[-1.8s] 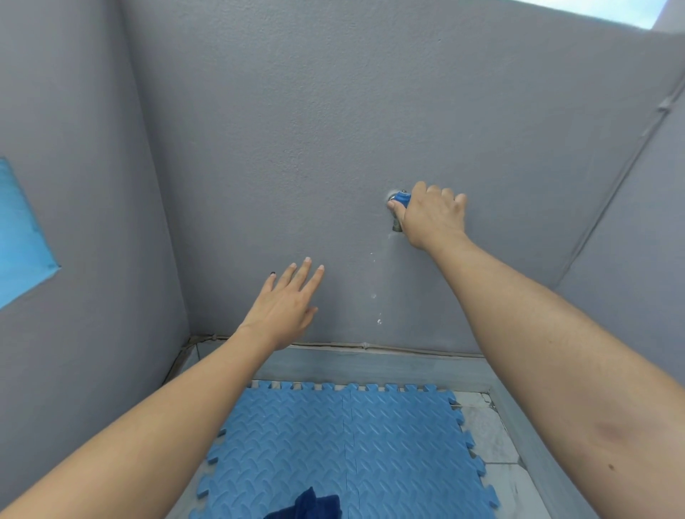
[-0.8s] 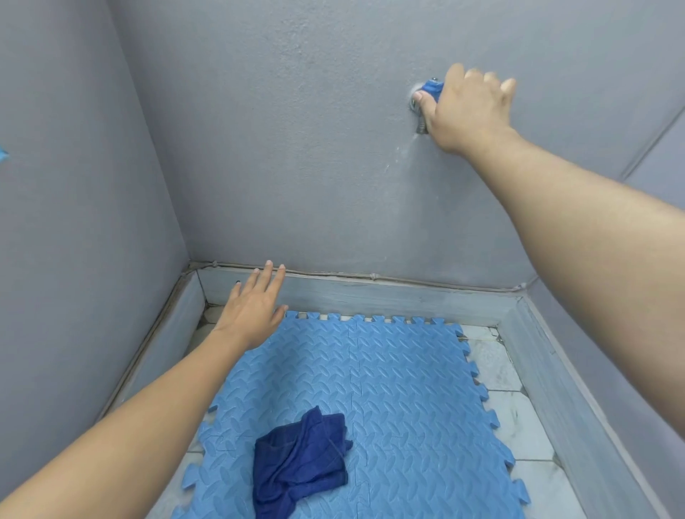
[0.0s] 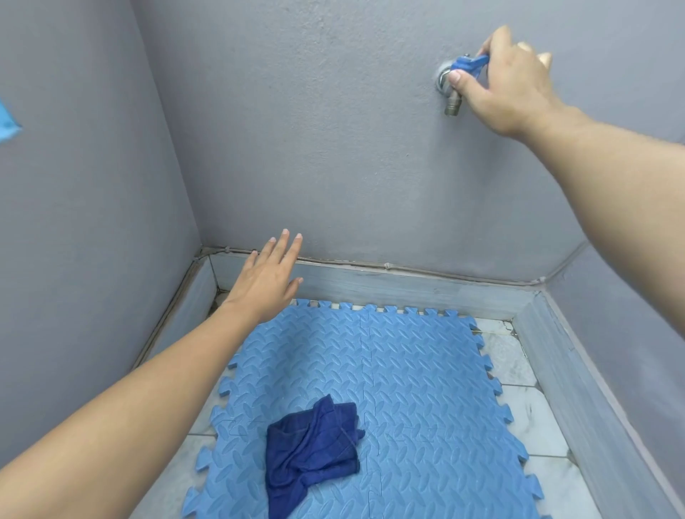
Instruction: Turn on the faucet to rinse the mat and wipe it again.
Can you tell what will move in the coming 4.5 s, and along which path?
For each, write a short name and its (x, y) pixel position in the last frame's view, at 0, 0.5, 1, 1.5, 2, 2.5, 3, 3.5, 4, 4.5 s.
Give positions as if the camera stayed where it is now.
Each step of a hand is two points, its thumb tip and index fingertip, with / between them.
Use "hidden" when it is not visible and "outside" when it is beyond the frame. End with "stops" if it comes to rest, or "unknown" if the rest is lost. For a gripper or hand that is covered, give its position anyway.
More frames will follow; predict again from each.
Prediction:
dark blue rag: (312, 447) (312, 447) (312, 447) (305, 442) (352, 328) (399, 321) (342, 345) (434, 387) (353, 427) outside
left hand: (300, 274)/(296, 231) (300, 274)/(297, 230) (298, 270)/(295, 225) (265, 364)/(259, 341) (259, 382)/(256, 357) (259, 380)/(255, 357) (263, 381)/(257, 357) (262, 380)/(258, 361) (264, 424)/(254, 384) (265, 416)/(256, 375)
right hand: (456, 67)/(486, 56) (459, 67)/(486, 57) (462, 71)/(491, 52) (285, 476)/(285, 431) (361, 328)/(377, 317) (401, 333)/(409, 318) (318, 366)/(323, 347) (427, 392)/(440, 376) (347, 428)/(355, 402) outside

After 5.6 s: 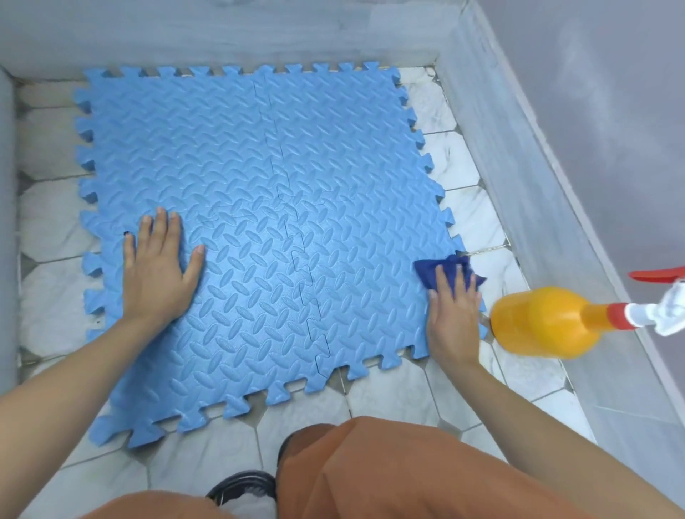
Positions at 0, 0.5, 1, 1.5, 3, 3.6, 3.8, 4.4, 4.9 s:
dark blue rag: (449, 275) (365, 272) (312, 219) (436, 171) (348, 101) (338, 221) (404, 233) (476, 357) (533, 412)
left hand: (199, 246)/(170, 215) (199, 245)/(171, 215) (197, 249)/(193, 227) (196, 247)/(194, 226) (212, 246)/(195, 210) (212, 247)/(195, 211) (210, 247)/(193, 213) (428, 277)/(424, 252) (422, 275)/(424, 250)
right hand: (434, 291)/(439, 270) (364, 297)/(357, 272) (305, 241)/(305, 218) (425, 179)/(436, 166) (337, 114)/(349, 95) (330, 244)/(327, 218) (389, 250)/(397, 226) (475, 378)/(478, 353) (495, 379)/(507, 365)

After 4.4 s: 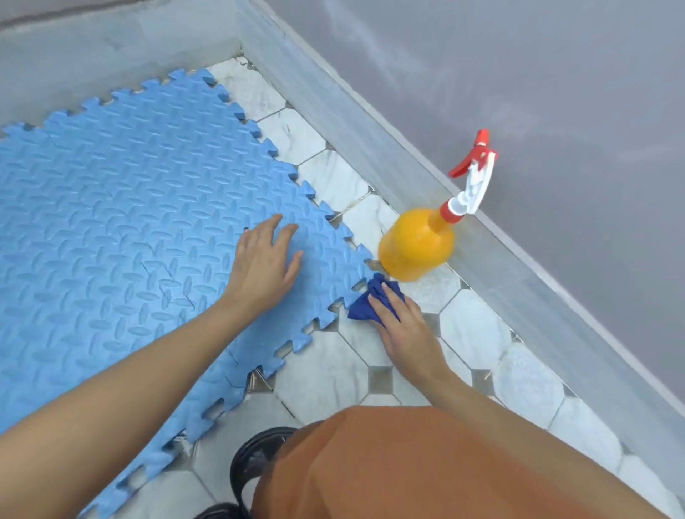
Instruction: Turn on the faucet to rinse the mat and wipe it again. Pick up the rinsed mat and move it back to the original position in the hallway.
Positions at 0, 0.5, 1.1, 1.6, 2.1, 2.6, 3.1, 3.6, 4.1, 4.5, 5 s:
blue foam puzzle mat: (123, 246) (123, 246) (130, 252) (143, 261) outside outside outside outside outside outside outside
dark blue rag: (377, 300) (433, 322) (419, 336) hidden hidden hidden hidden hidden hidden hidden hidden
left hand: (297, 252)/(288, 230) (294, 252)/(288, 228) outside outside outside outside outside outside outside outside outside
right hand: (382, 318)/(377, 295) (394, 311)/(401, 294) (257, 203)/(276, 171) (232, 137)/(281, 142) (208, 14)/(254, 27) outside outside unknown

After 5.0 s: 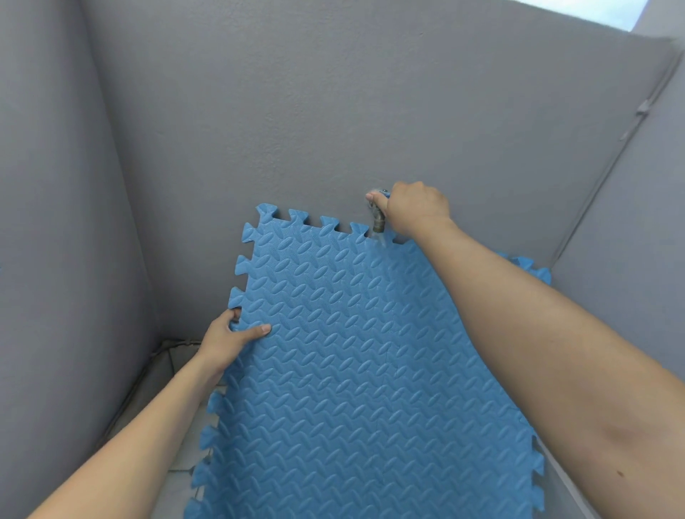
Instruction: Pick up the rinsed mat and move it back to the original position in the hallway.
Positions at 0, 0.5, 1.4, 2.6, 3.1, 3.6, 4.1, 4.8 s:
blue faucet lever: (387, 194) (388, 193) (409, 198) (409, 198) (396, 195) (395, 194) (394, 195) (403, 192)
blue foam puzzle mat: (380, 383) (375, 390) (325, 382) (336, 384) (335, 383) (336, 382) (335, 384) (335, 395)
left hand: (273, 327)/(259, 314) (272, 326)/(250, 315) (203, 325)/(186, 311) (220, 329)/(195, 314) (222, 331)/(201, 316) (222, 332)/(204, 319) (221, 332)/(202, 318) (217, 301)/(177, 298)
right hand: (371, 192)/(402, 205) (372, 190)/(404, 204) (260, 496)/(244, 464) (431, 211)/(458, 179) (393, 189)/(403, 197) (394, 187)/(402, 195) (391, 190)/(401, 193) (463, 334)/(494, 328)

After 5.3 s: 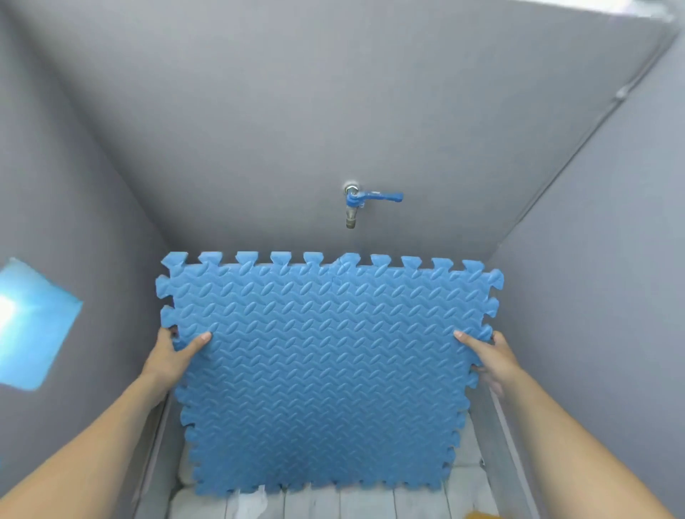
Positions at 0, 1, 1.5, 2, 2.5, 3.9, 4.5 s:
blue foam puzzle mat: (326, 375) hidden hidden hidden hidden outside hidden

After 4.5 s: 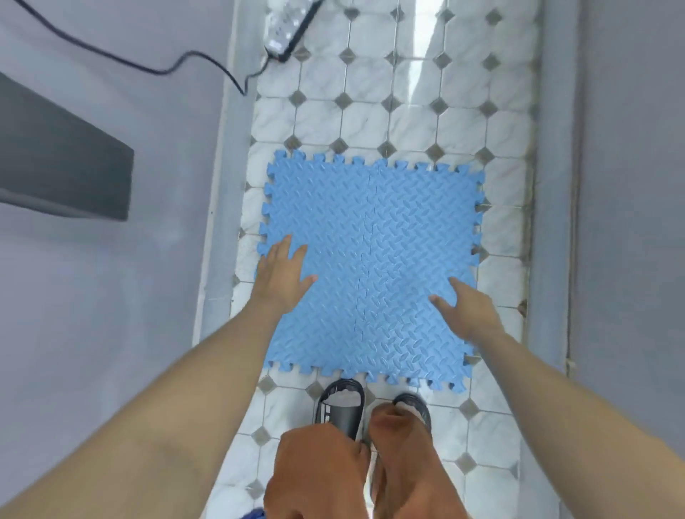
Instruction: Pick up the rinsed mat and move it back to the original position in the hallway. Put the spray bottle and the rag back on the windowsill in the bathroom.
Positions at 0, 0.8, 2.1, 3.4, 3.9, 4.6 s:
dark blue rag: (254, 515) (254, 515) (254, 515) outside outside hidden

